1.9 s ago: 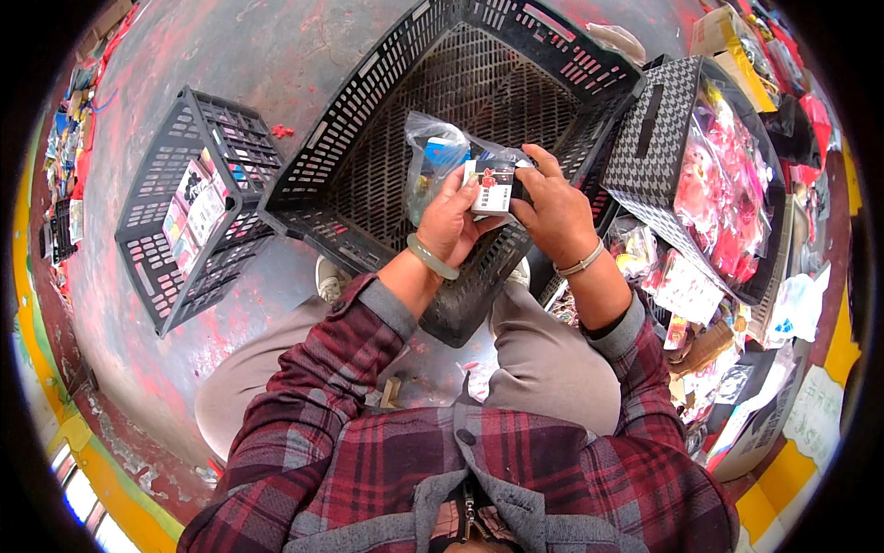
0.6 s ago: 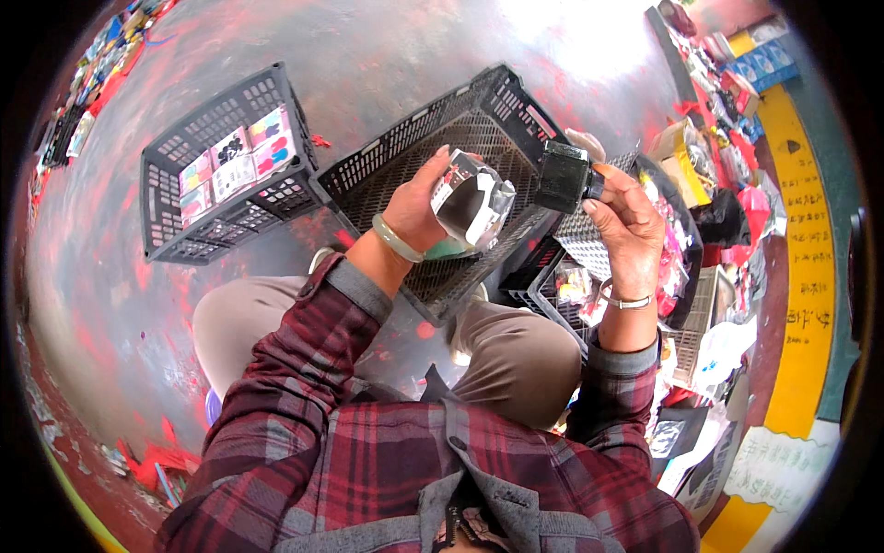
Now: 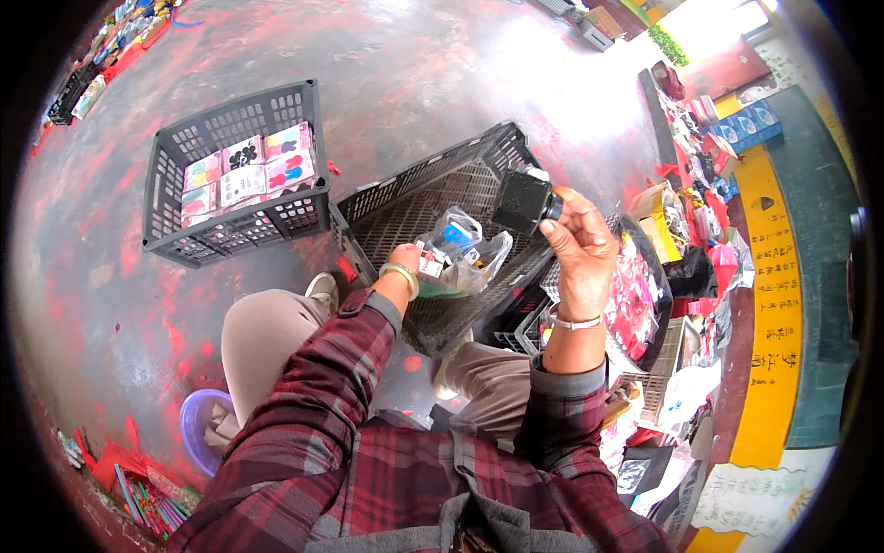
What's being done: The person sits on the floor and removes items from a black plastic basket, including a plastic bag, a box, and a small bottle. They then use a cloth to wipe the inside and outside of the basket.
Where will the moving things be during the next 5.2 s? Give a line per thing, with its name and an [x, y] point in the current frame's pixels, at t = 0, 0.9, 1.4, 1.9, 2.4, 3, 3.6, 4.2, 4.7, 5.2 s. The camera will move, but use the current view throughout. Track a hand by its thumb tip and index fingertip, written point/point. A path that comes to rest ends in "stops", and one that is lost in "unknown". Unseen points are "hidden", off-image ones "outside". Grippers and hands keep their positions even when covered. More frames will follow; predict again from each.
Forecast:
clear plastic bag of items: [464, 256] [445, 279] stops
small black bottle: [522, 202] [476, 226] [430, 247] [420, 267] [421, 252] [421, 252] [424, 253] [421, 253] [419, 254] [412, 251]
black bottle cap: [552, 207] [498, 226] [478, 234] [459, 241] [440, 249] [435, 248] [434, 251] [434, 249] [429, 252] [482, 219]
left hand: [421, 245]/[425, 250] [444, 187]/[473, 204] [394, 216]/[426, 225] [420, 250]/[427, 248] [398, 221]/[421, 229] [396, 221]/[423, 226] [401, 223]/[426, 227] [410, 225]/[427, 231] [395, 220]/[422, 230] [399, 216]/[428, 230]
right hand: [545, 230]/[561, 196] [500, 225]/[514, 226] [443, 227]/[471, 252] [425, 245]/[450, 256] [428, 255]/[456, 241] [430, 265]/[439, 225] [432, 265]/[436, 227] [430, 264]/[444, 233] [442, 268]/[428, 233] [491, 228]/[487, 196]

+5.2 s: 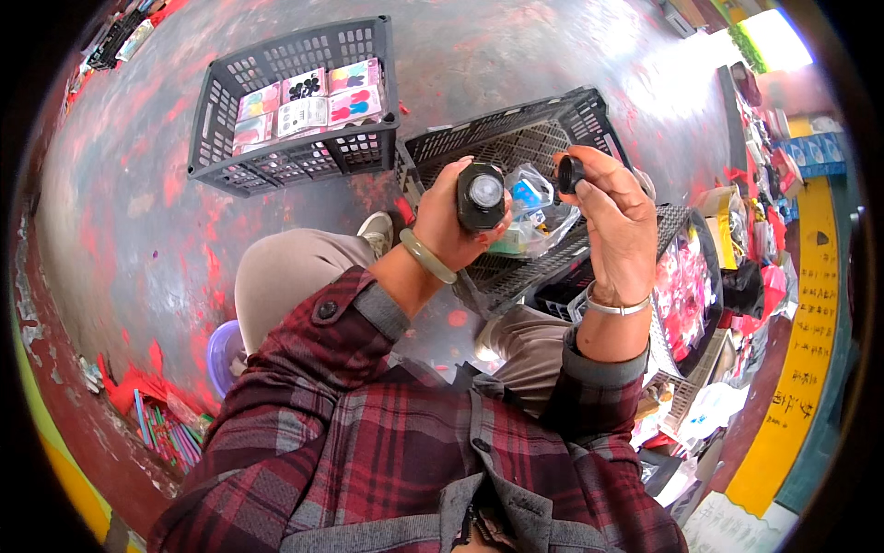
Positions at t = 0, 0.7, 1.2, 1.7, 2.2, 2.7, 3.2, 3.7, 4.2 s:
small black bottle: [481, 198] [477, 189] [458, 166] [496, 179] [507, 189] [509, 201] [496, 216] [496, 204] [496, 205]
black bottle cap: [568, 174] [524, 213] [554, 188] [574, 171] [547, 185] [543, 202] [521, 215] [526, 202] [520, 203]
left hand: [469, 156]/[501, 177] [457, 155]/[487, 167] [434, 133]/[473, 148] [452, 132]/[502, 151] [472, 139]/[518, 164] [487, 147]/[521, 181] [496, 169]/[508, 201] [477, 159]/[500, 186] [511, 213]/[495, 176]
right hand: [578, 187]/[577, 150] [529, 220]/[506, 172] [559, 203]/[560, 152] [595, 177]/[580, 149] [559, 210]/[557, 162] [556, 225]/[544, 189] [536, 239]/[529, 202] [518, 211]/[532, 188] [522, 228]/[529, 183]

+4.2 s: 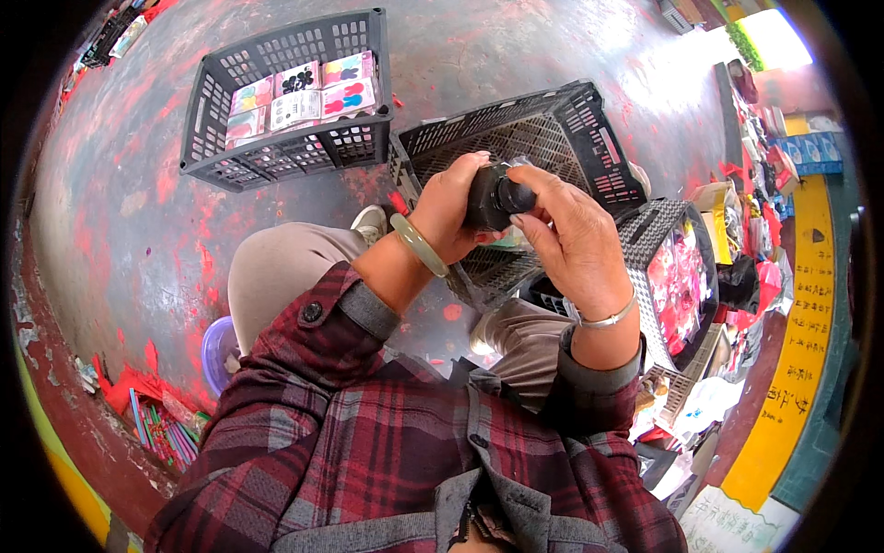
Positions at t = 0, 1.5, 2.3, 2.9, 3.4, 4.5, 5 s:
clear plastic bag of items: [511, 235] [511, 235] [511, 235] [511, 235] [523, 214] [533, 202] [542, 203]
small black and white box: hidden hidden hidden hidden hidden [460, 200] [437, 221]
small black bottle: [492, 198] [491, 203] [492, 200] [522, 178] [588, 199] hidden hidden
black bottle cap: [517, 195] [516, 200] [516, 195] [555, 176] [606, 199] hidden hidden
left hand: [507, 205]/[491, 169] [515, 221]/[490, 175] [505, 196]/[491, 173] [493, 123]/[532, 149] [539, 208]/[519, 179] [499, 158]/[508, 154] [510, 161]/[514, 160]
right hand: [518, 220]/[526, 174] [513, 223]/[526, 186] [506, 213]/[523, 182] [538, 187]/[559, 161] [603, 195]/[613, 197] [467, 237]/[460, 238] [445, 222]/[444, 212]

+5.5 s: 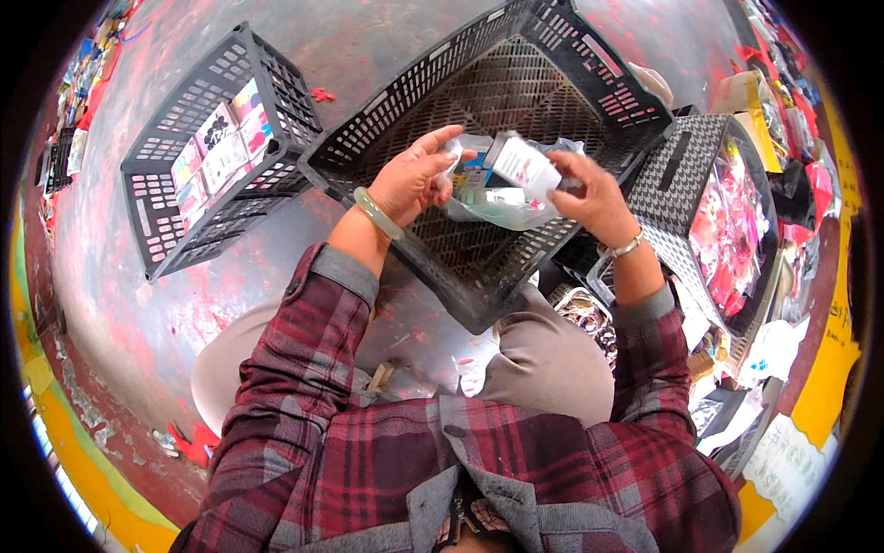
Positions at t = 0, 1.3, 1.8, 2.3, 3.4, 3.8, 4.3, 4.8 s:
clear plastic bag of items: [508, 191] [486, 183] [476, 178] [482, 221] [481, 196] [474, 188] [476, 193] [197, 318]
left hand: [451, 155]/[461, 132] [501, 223]/[523, 182] [496, 190]/[501, 187] [524, 182]/[530, 176] [505, 167]/[504, 183] [417, 158]/[425, 155] [506, 184]/[509, 187] [28, 264]/[57, 232]
right hand: [554, 194]/[551, 158] [532, 218]/[534, 210] [509, 195]/[500, 199] [497, 213]/[491, 217] [505, 190]/[502, 183] [516, 218]/[510, 210] [511, 177]/[505, 175] [587, 283]/[564, 272]

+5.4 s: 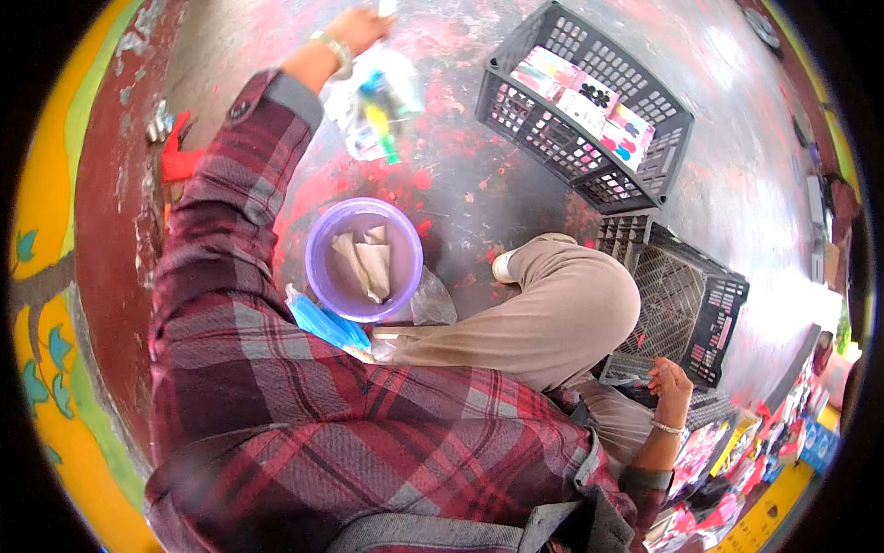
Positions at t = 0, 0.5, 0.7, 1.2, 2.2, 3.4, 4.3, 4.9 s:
black plastic basket: [666, 307] [666, 307] [657, 302] [654, 306] [643, 297] [646, 297] [647, 308] [644, 301]
clear plastic bag of items: [373, 104] [344, 147] stops
grey-brown cloth: [363, 263] [363, 263] [363, 263] [370, 261] [356, 255] [331, 267] [342, 276] [394, 212]
left hand: [381, 34]/[382, 28] [319, 132]/[318, 129] [312, 133]/[306, 130] [364, 265]/[350, 250] [328, 229]/[343, 233] [323, 243]/[324, 244] [333, 263]/[328, 261] [373, 167]/[378, 170]
right hand: [664, 364]/[656, 360] [607, 351]/[623, 337] [589, 341]/[614, 331] [595, 349]/[599, 345] [569, 339]/[573, 334] [568, 335]/[569, 332] [570, 341]/[572, 336] [562, 339]/[573, 332]

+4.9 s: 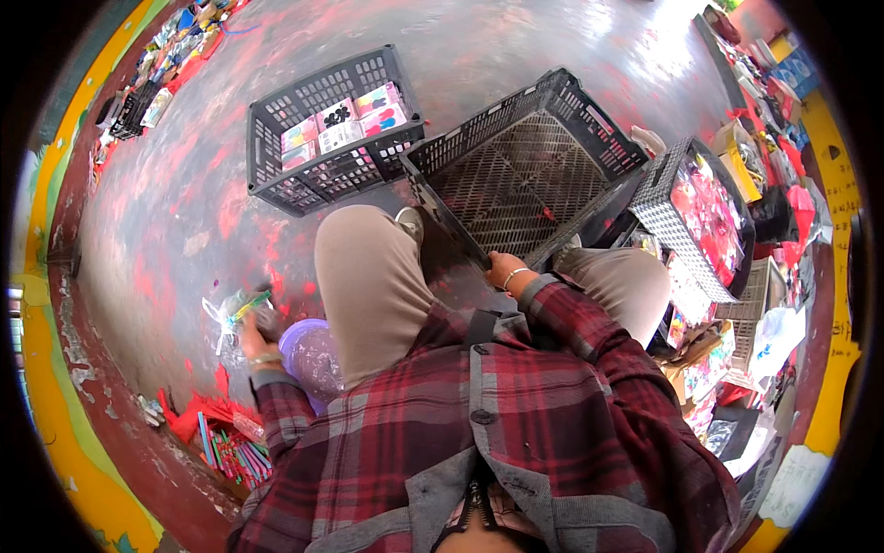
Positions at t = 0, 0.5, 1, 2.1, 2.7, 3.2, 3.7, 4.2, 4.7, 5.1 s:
black plastic basket: [522, 180] [528, 165] [528, 165] [508, 174] [510, 176] [517, 186] [511, 182] [517, 167] [512, 156] [513, 141]
grey-brown cloth: [267, 322] [476, 187] [501, 215] [449, 224] [452, 216] [476, 194] [506, 162] [408, 103] [531, 81] [553, 80]
left hand: [252, 310]/[257, 308] [468, 179]/[478, 166] [471, 185]/[469, 193] [304, 133]/[318, 125] [383, 157]/[384, 161] [461, 166]/[387, 130] [445, 148]/[388, 125] [461, 152]/[422, 115] [452, 153]/[405, 123] [452, 157]/[410, 121]
right hand: [487, 275]/[493, 261] [482, 195]/[475, 182] [528, 180]/[534, 187] [445, 230]/[459, 231] [454, 226]/[466, 224] [475, 207]/[489, 203] [525, 131]/[518, 141] [431, 102]/[428, 98] [530, 86]/[533, 83] [546, 83]/[547, 81]

